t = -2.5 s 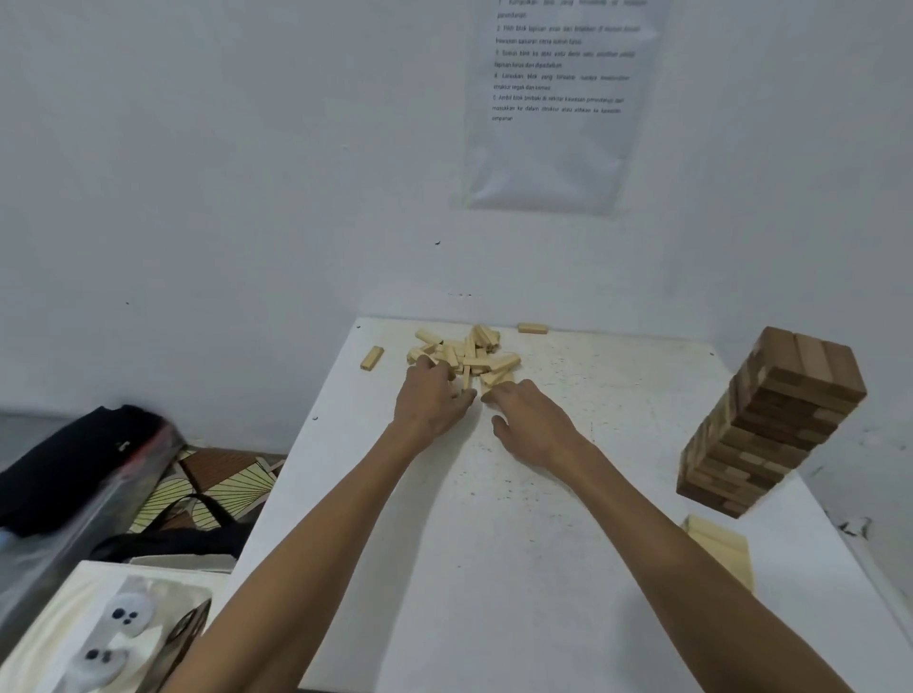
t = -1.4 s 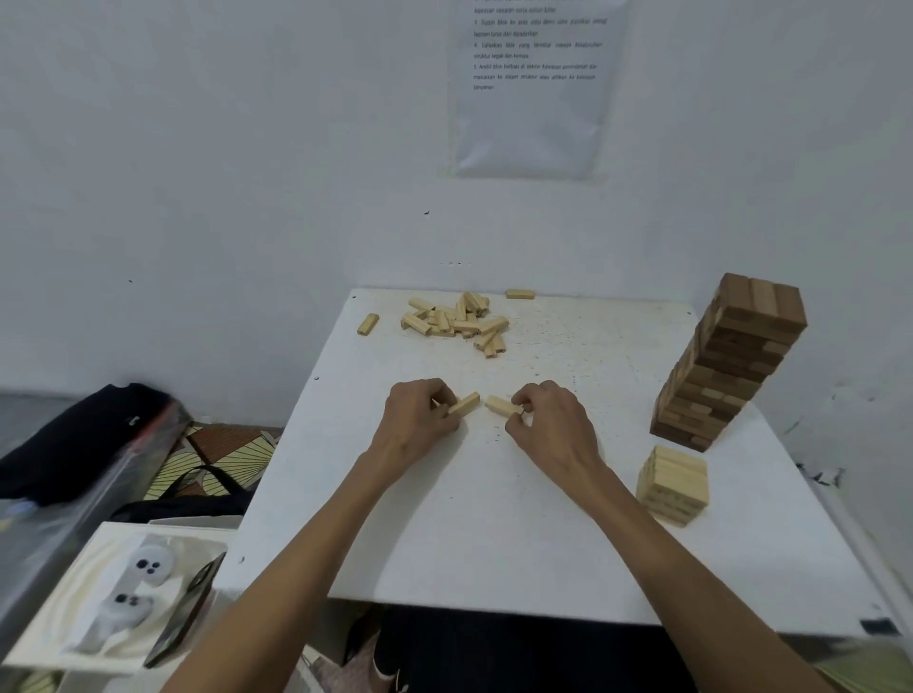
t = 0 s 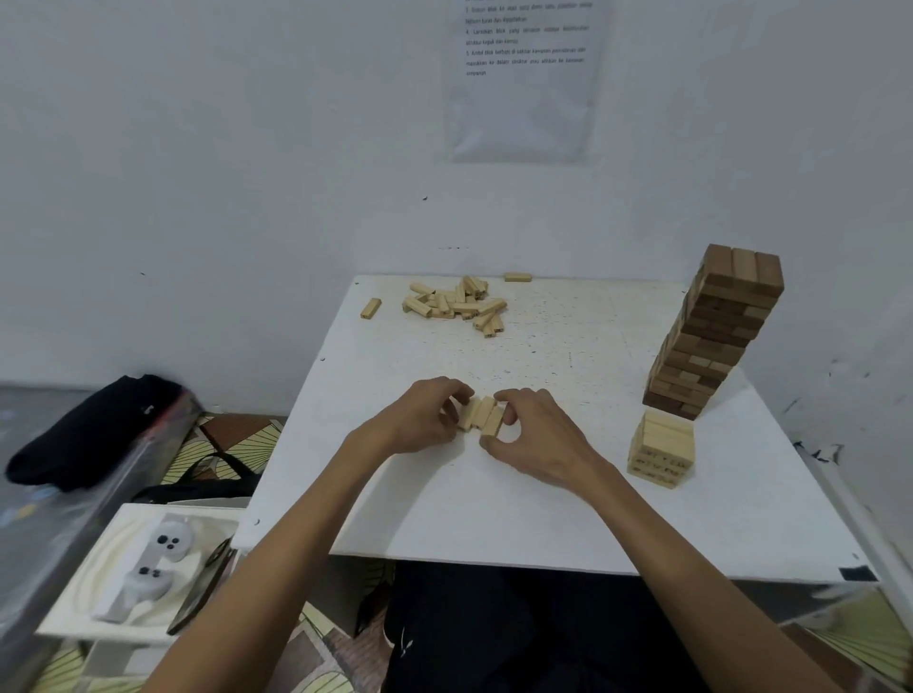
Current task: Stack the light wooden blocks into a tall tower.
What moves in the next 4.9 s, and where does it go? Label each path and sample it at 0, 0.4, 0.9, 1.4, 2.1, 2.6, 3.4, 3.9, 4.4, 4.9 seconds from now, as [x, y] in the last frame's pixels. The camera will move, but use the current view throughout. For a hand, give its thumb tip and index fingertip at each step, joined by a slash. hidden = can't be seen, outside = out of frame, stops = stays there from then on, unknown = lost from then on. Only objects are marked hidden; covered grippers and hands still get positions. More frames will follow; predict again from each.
row of three light wooden blocks: [482, 414] [483, 419] [481, 419] [497, 400] [626, 399] [672, 424] stops
left hand: [446, 428]/[467, 397] [473, 439]/[475, 400] [477, 440]/[477, 408] [496, 419]/[495, 385] [619, 420]/[622, 383] [663, 444]/[661, 407] [662, 445]/[660, 408] [645, 449]/[652, 400] [651, 447]/[652, 408] [637, 417]/[636, 391]
right hand: [485, 438]/[497, 397] [484, 440]/[487, 402] [486, 441]/[487, 406] [502, 421]/[500, 385] [629, 421]/[630, 385] [673, 449]/[674, 417] [673, 451]/[676, 416] [684, 460]/[678, 406] [678, 457]/[676, 414] [682, 392]/[669, 391]

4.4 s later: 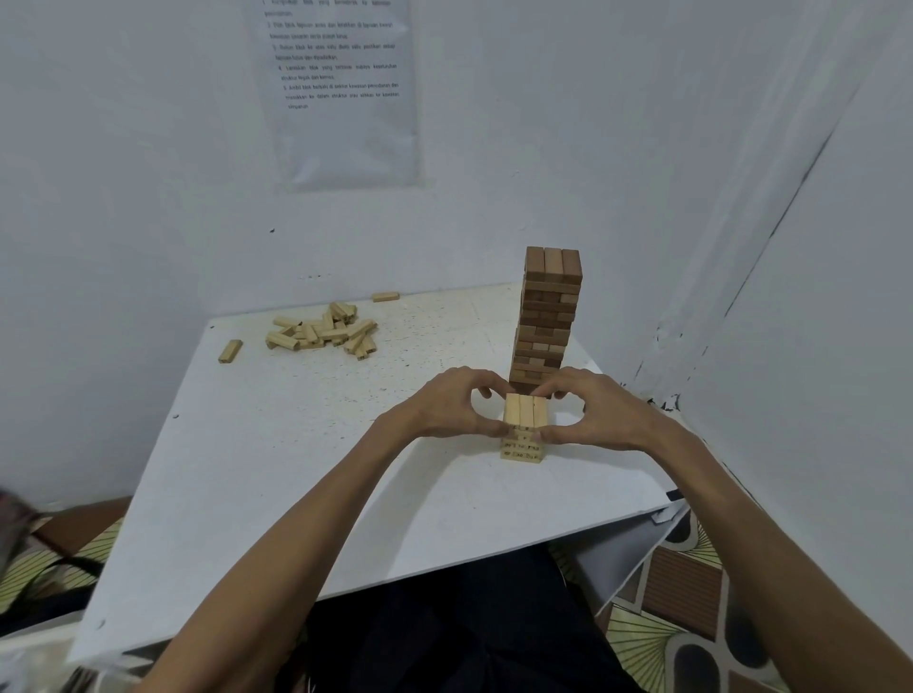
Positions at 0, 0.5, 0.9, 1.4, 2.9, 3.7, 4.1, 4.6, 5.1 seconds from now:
row of three light wooden blocks: hidden hidden hidden hidden [378, 345] [361, 362] [360, 369] [360, 372] [372, 433]
left hand: [512, 430]/[510, 396] [493, 406]/[492, 384] [404, 386]/[412, 372] [340, 362]/[343, 350] [345, 345]/[339, 348] [317, 385]/[317, 382] [322, 383]/[317, 370] [327, 379]/[321, 358] [334, 433]/[335, 413]
right hand: [534, 433]/[530, 397] [522, 376]/[517, 377] [433, 369]/[438, 355] [372, 371]/[375, 355] [391, 361]/[387, 349] [385, 370]/[372, 361] [379, 372]/[360, 334] [376, 379]/[357, 339] [389, 447]/[369, 387]

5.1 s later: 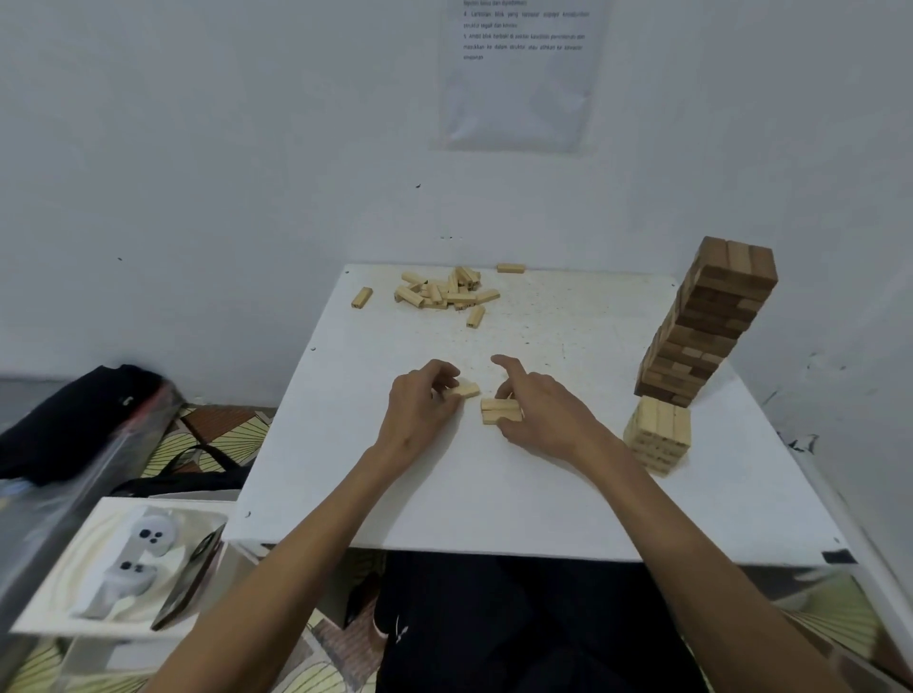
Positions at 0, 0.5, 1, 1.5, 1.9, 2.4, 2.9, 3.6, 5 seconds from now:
row of three light wooden blocks: [489, 404] [489, 410] [489, 409] [488, 409] [489, 409] [516, 381] [633, 382] [670, 409] [669, 412]
left hand: [453, 395]/[456, 376] [493, 434]/[460, 384] [487, 426]/[475, 391] [479, 427]/[470, 399] [480, 427]/[470, 404] [506, 400]/[502, 368] [622, 398]/[618, 365] [655, 426]/[650, 391] [621, 383]/[619, 352]
right hand: [504, 422]/[494, 358] [503, 429]/[502, 383] [503, 429]/[494, 397] [506, 426]/[494, 396] [504, 430]/[495, 399] [526, 404]/[523, 366] [645, 406]/[642, 368] [676, 436]/[680, 398] [655, 379]/[655, 350]

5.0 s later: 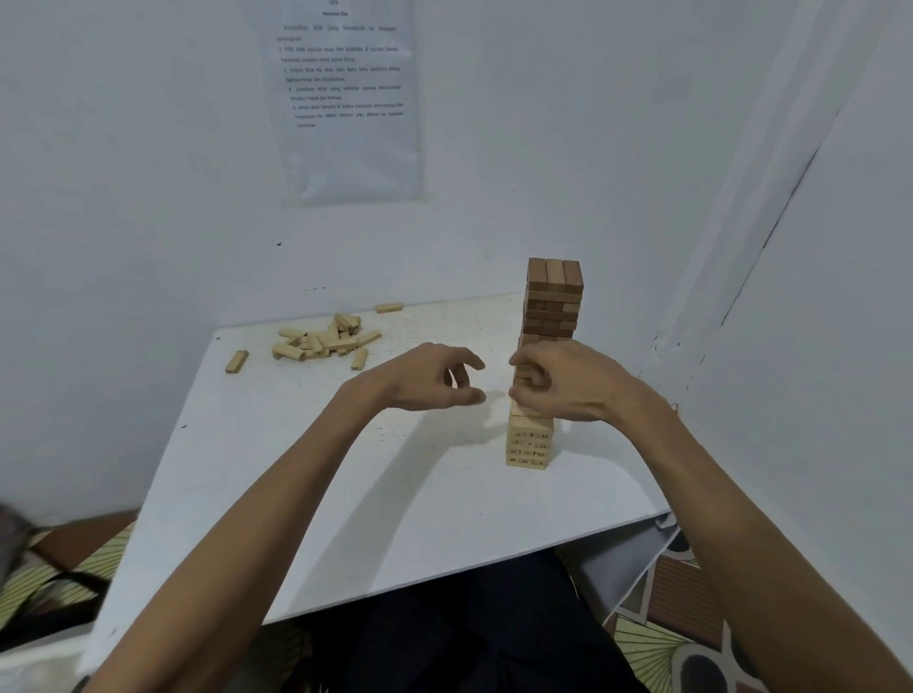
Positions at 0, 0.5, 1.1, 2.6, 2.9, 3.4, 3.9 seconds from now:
row of three light wooden blocks: hidden hidden [354, 340] [352, 371] [353, 398] [366, 452] [368, 446]
left hand: [485, 394]/[483, 367] [345, 370]/[338, 355] [336, 342]/[341, 330] [313, 368]/[313, 359] [313, 388]/[313, 384] [344, 438]/[344, 435] [348, 447]/[364, 429]
right hand: [510, 384]/[510, 359] [394, 363]/[389, 344] [388, 339]/[365, 327] [372, 376]/[351, 352] [370, 408]/[360, 389] [378, 451]/[376, 454] [377, 449]/[379, 449]

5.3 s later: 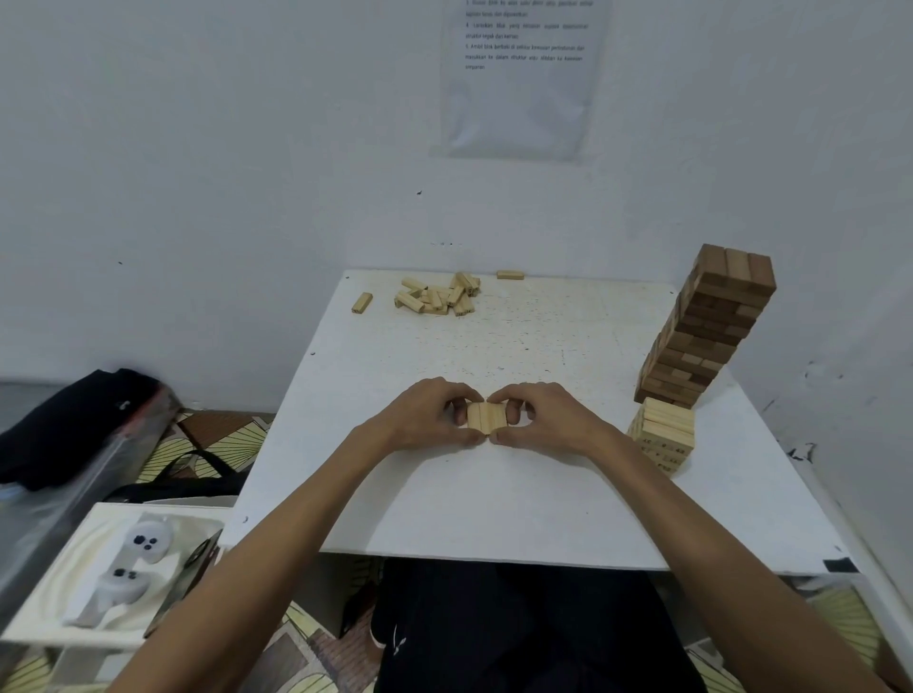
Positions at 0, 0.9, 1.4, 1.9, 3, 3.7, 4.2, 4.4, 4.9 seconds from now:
row of three light wooden blocks: [486, 416] [494, 383] [604, 366] [671, 404] [671, 414] stops
left hand: [480, 435]/[483, 407] [491, 404]/[494, 373] [598, 388]/[602, 354] [668, 424]/[667, 386] [670, 432]/[665, 398] [624, 378]/[630, 356] [466, 347]/[470, 341] [422, 343]/[425, 337] [402, 313]/[407, 292]
right hand: [493, 437]/[488, 403] [497, 402]/[495, 369] [606, 388]/[605, 353] [674, 428]/[674, 391] [673, 437]/[676, 401] [667, 375]/[661, 365] [517, 350]/[515, 338] [469, 343]/[467, 329] [450, 318]/[444, 312]

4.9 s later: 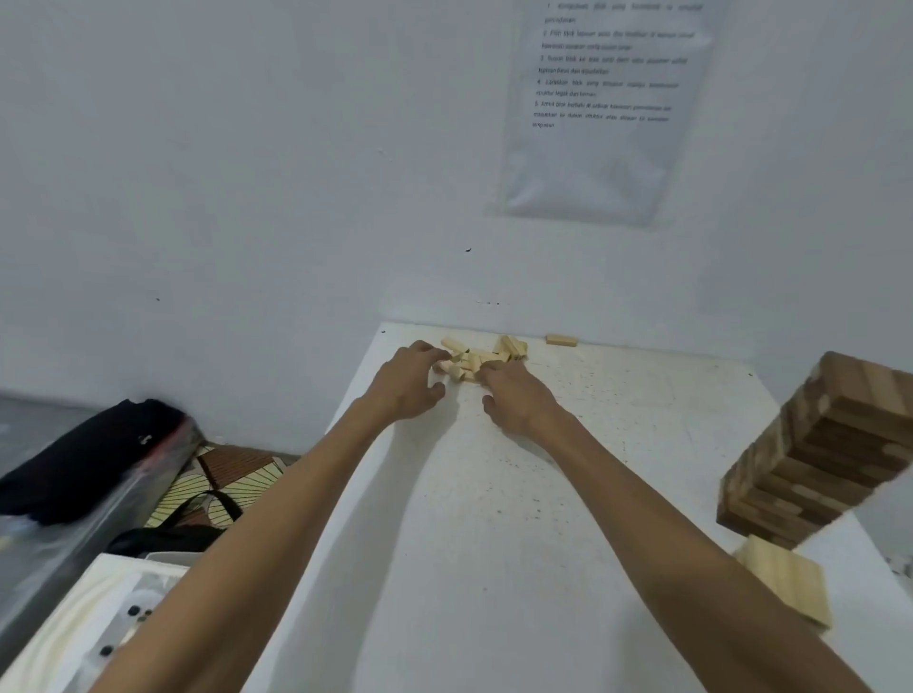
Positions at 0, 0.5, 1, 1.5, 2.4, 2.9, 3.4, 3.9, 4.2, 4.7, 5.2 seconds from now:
row of three light wooden blocks: hidden hidden [462, 386] [463, 401] [523, 548] [520, 541] [520, 540] [562, 510] [621, 489] [567, 538] [566, 544]
left hand: [441, 385]/[448, 360] [453, 377]/[458, 365] [437, 379]/[433, 378] [439, 389]/[435, 388] [489, 538]/[498, 494] [516, 567]/[511, 523] [512, 562]/[501, 529] [551, 538]/[544, 497] [604, 513]/[601, 476] [552, 563]/[539, 529] [553, 567]/[550, 526]
right hand: [493, 394]/[487, 384] [479, 386]/[483, 386] [477, 391]/[475, 373] [473, 410]/[475, 390] [531, 571]/[544, 497] [529, 569]/[522, 515] [529, 569]/[525, 528] [570, 544]/[566, 500] [630, 524]/[632, 482] [573, 568]/[576, 529] [575, 577]/[574, 526]

